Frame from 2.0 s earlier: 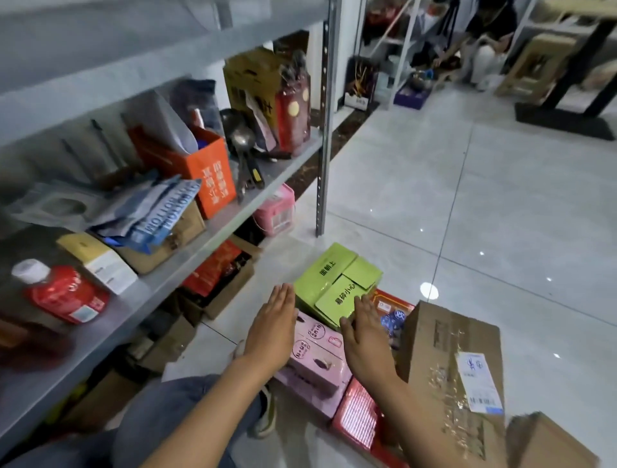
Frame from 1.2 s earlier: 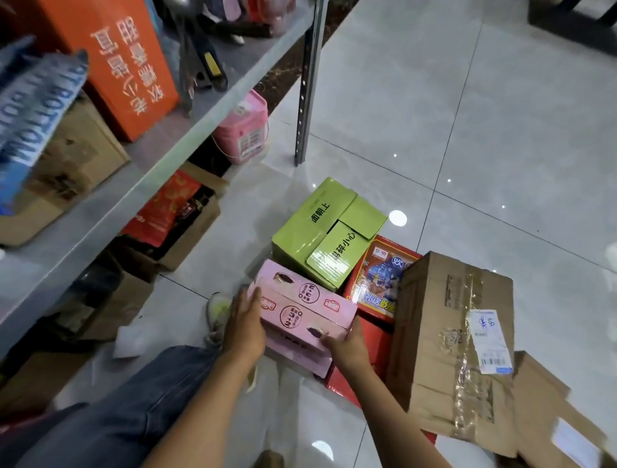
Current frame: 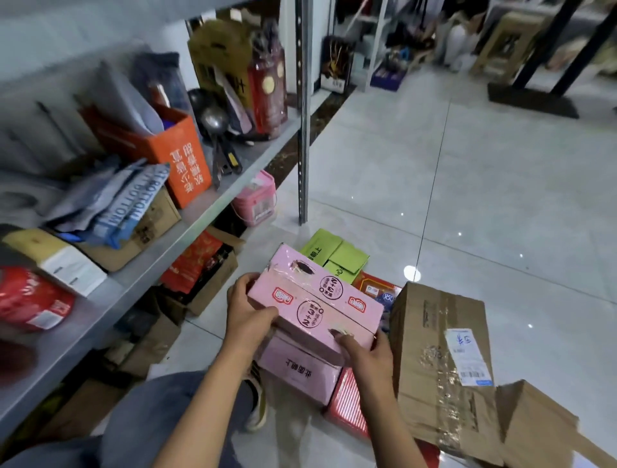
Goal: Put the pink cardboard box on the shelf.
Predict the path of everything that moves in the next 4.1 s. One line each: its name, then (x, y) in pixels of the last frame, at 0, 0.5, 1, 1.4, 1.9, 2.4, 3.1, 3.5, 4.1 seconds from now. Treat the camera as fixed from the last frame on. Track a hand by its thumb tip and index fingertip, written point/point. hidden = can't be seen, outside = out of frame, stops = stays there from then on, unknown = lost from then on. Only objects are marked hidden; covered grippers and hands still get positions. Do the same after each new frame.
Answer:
small pink snack box: (314, 304) (285, 289) hidden hidden hidden hidden hidden hidden hidden
left hand: (272, 315)/(265, 278) (203, 233)/(133, 150) unknown
right hand: (336, 338)/(355, 323) (357, 276)/(363, 248) unknown

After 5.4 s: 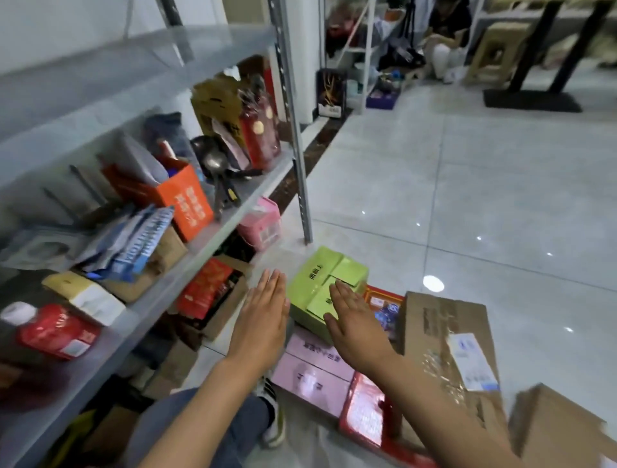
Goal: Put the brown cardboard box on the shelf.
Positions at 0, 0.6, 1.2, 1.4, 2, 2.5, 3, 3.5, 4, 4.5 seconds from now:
taped brown box with blue stripe: (449, 367) (449, 367) (452, 366) (452, 369) (442, 374) (450, 382) (442, 341) (336, 181) hidden hidden
left hand: (288, 296)/(279, 269) (394, 375)/(391, 347) (405, 430)/(406, 398) (416, 435)/(406, 402) (399, 428)/(380, 409) (429, 398)/(395, 377) (427, 359)/(382, 316) (299, 227)/(235, 179) unknown
right hand: (326, 309)/(332, 279) (448, 396)/(462, 377) (470, 443)/(495, 428) (466, 446)/(490, 438) (452, 451)/(470, 447) (478, 412)/(502, 422) (485, 358)/(504, 357) (434, 201)/(451, 171) unknown

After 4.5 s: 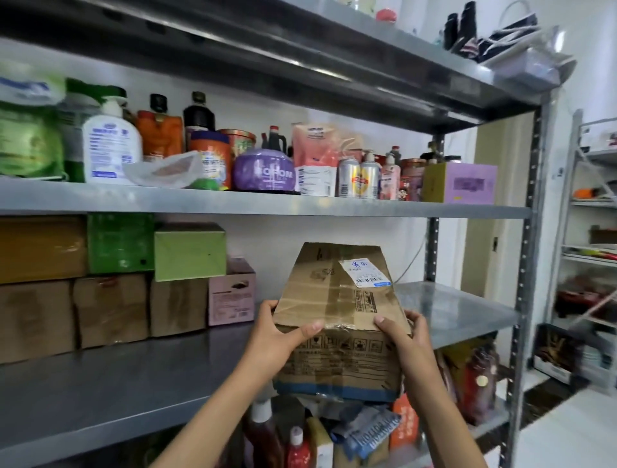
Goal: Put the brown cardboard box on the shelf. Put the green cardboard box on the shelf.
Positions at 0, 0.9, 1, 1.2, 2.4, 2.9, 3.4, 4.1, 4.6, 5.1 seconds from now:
taped brown box with blue stripe: (339, 318) (318, 317) (320, 310) (313, 302) (286, 286) (288, 285) (275, 287) stops
left hand: (322, 322)/(290, 302) (303, 318)/(285, 292) (308, 312)/(291, 275) (310, 292)/(294, 253) (277, 287)/(268, 294) (277, 289)/(267, 304) (326, 337)/(329, 330) outside outside outside
right hand: (377, 318)/(394, 310) (365, 299)/(359, 304) (372, 302)/(355, 307) (367, 315)/(358, 320) (308, 280)/(308, 282) (309, 283)/(312, 283) (356, 344)/(362, 321) outside outside outside

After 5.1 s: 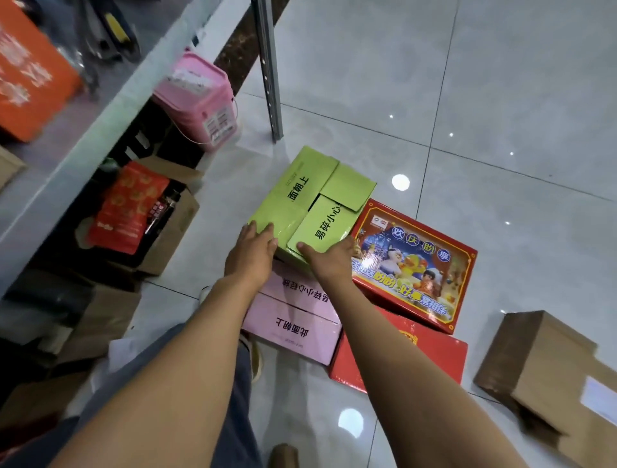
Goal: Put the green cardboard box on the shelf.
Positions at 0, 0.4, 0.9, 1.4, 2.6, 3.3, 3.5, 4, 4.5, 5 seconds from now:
green apple juice box: (310, 207) (311, 208) (319, 219) (358, 141) hidden hidden hidden hidden hidden hidden
left hand: (273, 235)/(269, 220) (276, 235)/(251, 223) (288, 241)/(258, 230) (296, 239)/(221, 213) unknown
right hand: (299, 241)/(353, 237) (296, 248)/(342, 246) (312, 270)/(335, 251) (375, 267)/(425, 184) unknown

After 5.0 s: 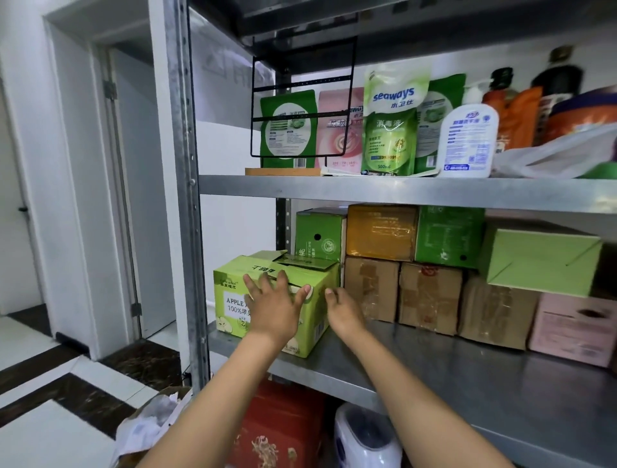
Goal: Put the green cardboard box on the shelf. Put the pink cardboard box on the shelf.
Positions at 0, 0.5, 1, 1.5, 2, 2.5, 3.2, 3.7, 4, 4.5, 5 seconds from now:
left hand: (305, 285)/(279, 272) (421, 342)/(411, 306) outside unknown
right hand: (328, 288)/(329, 294) (443, 353)/(447, 322) outside unknown

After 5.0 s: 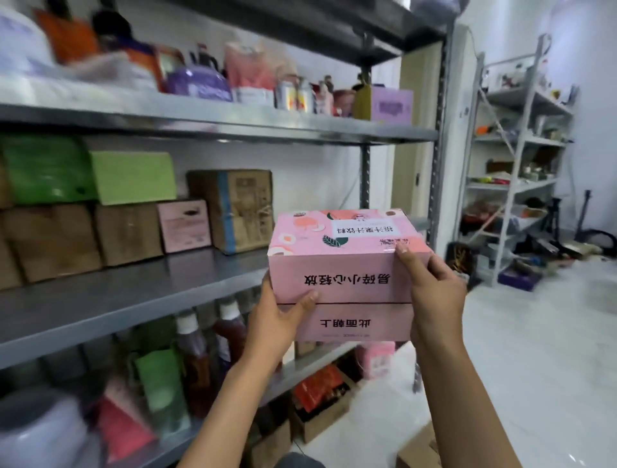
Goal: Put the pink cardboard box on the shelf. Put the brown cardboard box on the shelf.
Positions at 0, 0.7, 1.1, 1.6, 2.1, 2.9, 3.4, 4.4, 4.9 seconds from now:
pink peach juice box: (345, 275) (103, 266) (60, 280) (41, 305) (24, 302) outside outside hidden hidden
left hand: (317, 295)/(291, 273) outside outside outside outside (18, 265)/(20, 225) (260, 272)/(263, 246) (429, 454)/(420, 425) (419, 449)/(415, 426)
right hand: (401, 246)/(402, 242) (94, 245)/(105, 212) (31, 227)/(51, 202) (3, 229)/(53, 229) outside/(39, 235) (87, 254)/(112, 212) (288, 306)/(298, 273) (450, 464)/(471, 446) outside

